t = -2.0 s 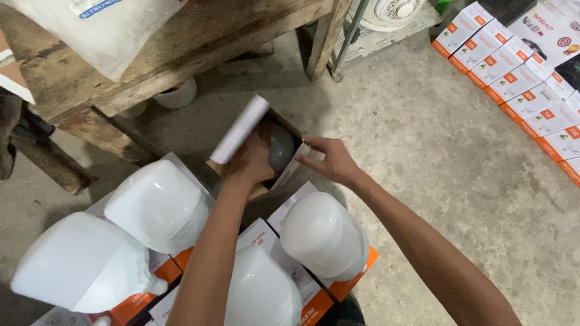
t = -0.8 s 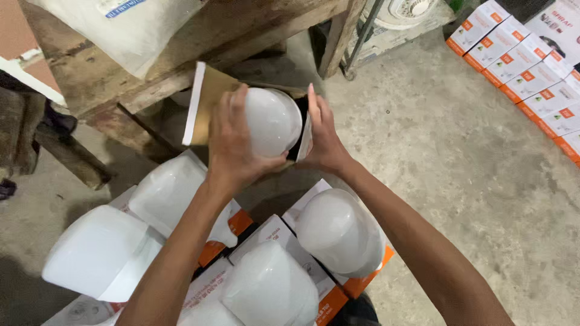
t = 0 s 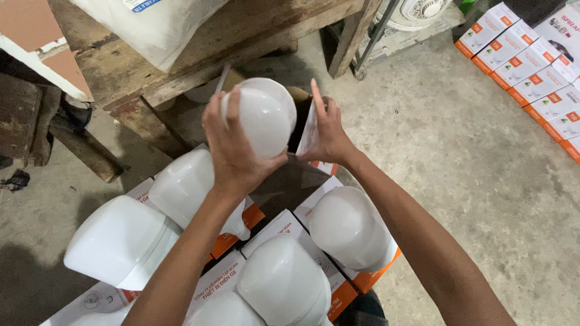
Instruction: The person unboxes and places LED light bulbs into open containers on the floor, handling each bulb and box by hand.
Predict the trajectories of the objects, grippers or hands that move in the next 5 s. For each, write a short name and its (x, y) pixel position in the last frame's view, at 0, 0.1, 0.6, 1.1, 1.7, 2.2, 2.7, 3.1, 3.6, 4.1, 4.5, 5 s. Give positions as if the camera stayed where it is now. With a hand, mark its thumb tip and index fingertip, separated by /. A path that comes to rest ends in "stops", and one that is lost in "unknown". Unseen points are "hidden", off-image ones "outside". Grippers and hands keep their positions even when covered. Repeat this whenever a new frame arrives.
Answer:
large white LED bulb: (260, 118) (250, 114) (271, 118) (258, 113) (245, 113) (241, 115) (243, 115) (230, 116) (267, 101) (287, 123) (295, 131) (289, 132)
white and orange bulb box: (295, 131) (296, 126) (311, 128) (312, 129) (299, 119) (292, 146) (299, 138) (327, 139) (320, 137) (325, 141) (332, 139) (331, 139)
left hand: (286, 155)/(240, 92) (280, 150)/(228, 92) (288, 154)/(252, 102) (284, 147)/(232, 92) (272, 142)/(213, 91) (266, 147)/(209, 92) (270, 151)/(213, 95) (254, 156)/(181, 88) (289, 136)/(230, 61) (298, 163)/(272, 84) (296, 177)/(297, 97) (288, 181)/(305, 109)
right hand: (293, 162)/(317, 83) (299, 156)/(327, 80) (303, 151)/(325, 108) (311, 139)/(315, 123) (294, 131)/(303, 149) (295, 144)/(301, 142) (290, 142)/(297, 133) (301, 146)/(307, 138) (293, 143)/(300, 148) (327, 136)/(351, 142) (357, 85)/(362, 69) (342, 116)/(344, 107)

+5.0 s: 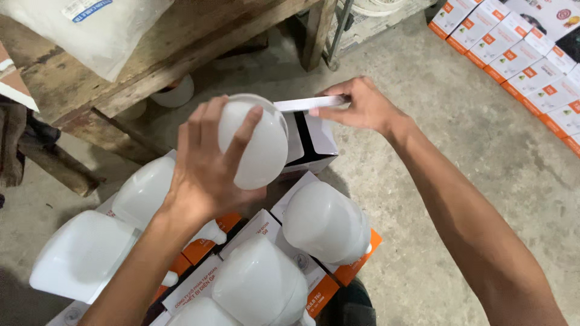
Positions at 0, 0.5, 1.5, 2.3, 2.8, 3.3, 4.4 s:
large white LED bulb: (251, 140) (228, 149) (223, 148) (182, 146) (176, 149) (161, 148) (203, 135)
white and orange bulb box: (306, 140) (292, 136) (298, 136) (274, 144) (268, 124) (275, 117) (259, 189)
left hand: (259, 191)/(261, 116) (250, 196)/(233, 124) (253, 191)/(223, 121) (225, 184)/(148, 115) (226, 183)/(142, 115) (213, 179)/(109, 107) (237, 158)/(160, 89)
right hand: (316, 116)/(318, 105) (308, 147)/(289, 120) (273, 156)/(292, 105) (255, 131)/(290, 68) (267, 161)/(281, 123) (257, 146)/(265, 117) (273, 186)/(254, 159)

